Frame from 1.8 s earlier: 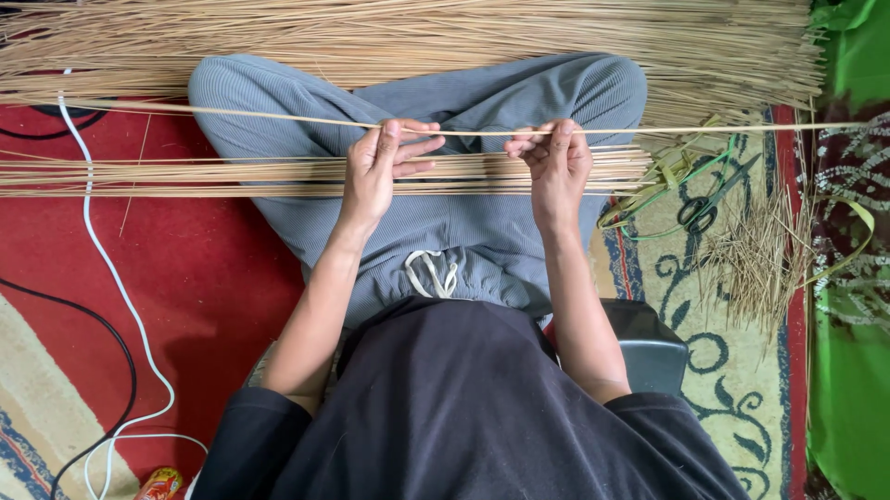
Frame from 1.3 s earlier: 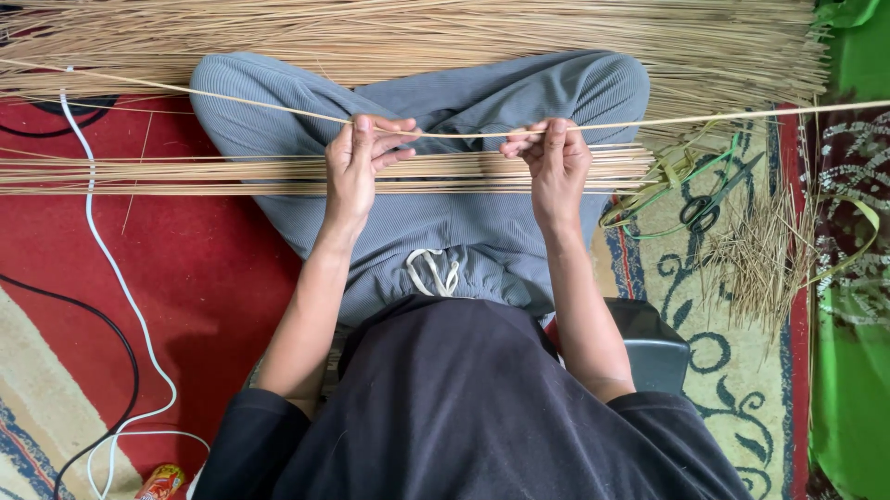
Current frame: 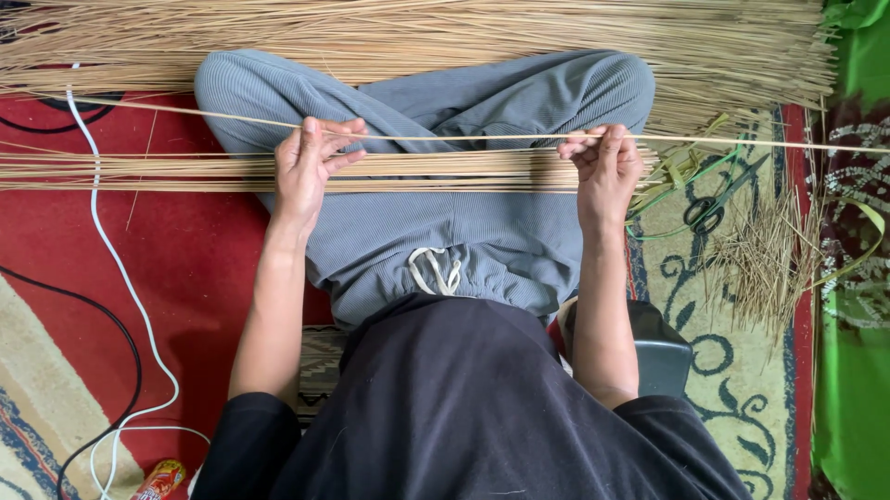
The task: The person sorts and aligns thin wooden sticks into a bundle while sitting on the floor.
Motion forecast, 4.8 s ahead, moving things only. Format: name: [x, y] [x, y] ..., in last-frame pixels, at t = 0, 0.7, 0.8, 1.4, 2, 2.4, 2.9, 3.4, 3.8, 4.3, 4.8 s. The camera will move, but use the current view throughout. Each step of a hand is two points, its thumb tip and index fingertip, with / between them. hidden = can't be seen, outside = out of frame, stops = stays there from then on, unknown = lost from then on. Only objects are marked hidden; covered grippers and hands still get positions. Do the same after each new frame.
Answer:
thin wooden stick: [484, 137] [484, 131] [485, 141] [480, 128] [472, 128] [457, 120] [446, 137] [376, 127] [376, 131] [342, 130] [325, 122]
left hand: [304, 118]/[345, 131] [276, 112]/[315, 125] [270, 116]/[309, 133] [222, 110]/[267, 117] [314, 113]/[350, 111] [315, 109]/[342, 97] [367, 113]/[383, 106] [351, 119]/[335, 82] [391, 125]/[396, 109] [360, 119]/[365, 98] [379, 117]/[392, 104]
right hand: [623, 131]/[596, 132] [638, 128]/[611, 128] [633, 129]/[606, 129] [626, 126]/[600, 126] [570, 123]/[543, 126] [593, 124]/[559, 120] [549, 136]/[531, 140] [576, 131]/[556, 133] [543, 127]/[519, 135] [586, 117]/[557, 116] [602, 122]/[579, 121]

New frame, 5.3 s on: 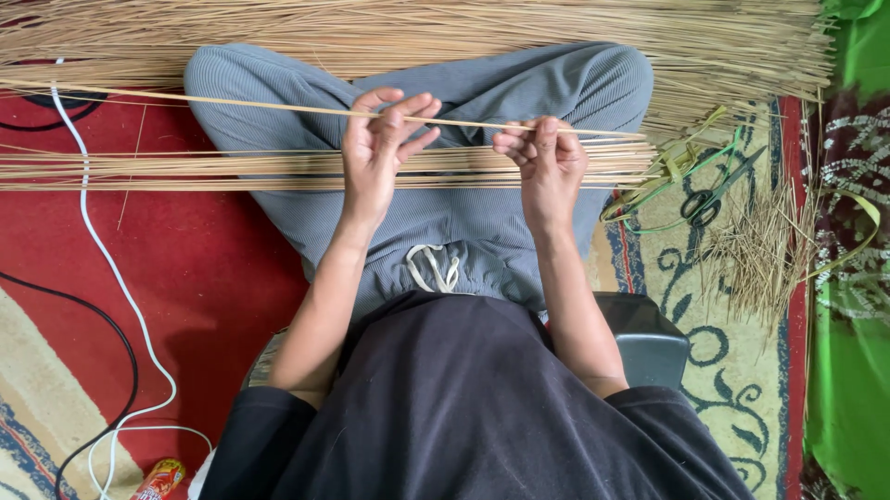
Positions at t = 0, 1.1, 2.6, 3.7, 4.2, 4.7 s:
thin wooden stick: [295, 108] [256, 109] [303, 135] hidden hidden hidden
left hand: [401, 118]/[401, 96] [423, 116]/[427, 103] [252, 126]/[282, 117] [335, 138]/[349, 169] [409, 30]/[413, 30] [417, 36]/[415, 37]
right hand: [552, 126]/[536, 127] [557, 127]/[532, 126] [653, 135]/[623, 138] [517, 148]/[506, 165] [471, 44]/[471, 39] [488, 42]/[487, 43]

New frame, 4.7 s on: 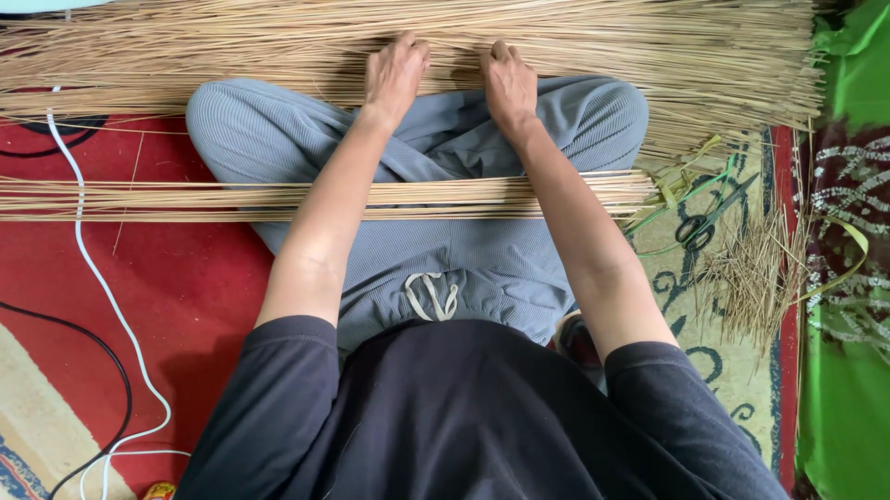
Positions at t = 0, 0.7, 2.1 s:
thin wooden stick: hidden [518, 54] [300, 188]
left hand: [421, 59]/[419, 61] [405, 56]/[399, 50] [415, 192]/[407, 164]
right hand: [492, 66]/[491, 67] [651, 50]/[685, 59] [534, 192]/[546, 177]

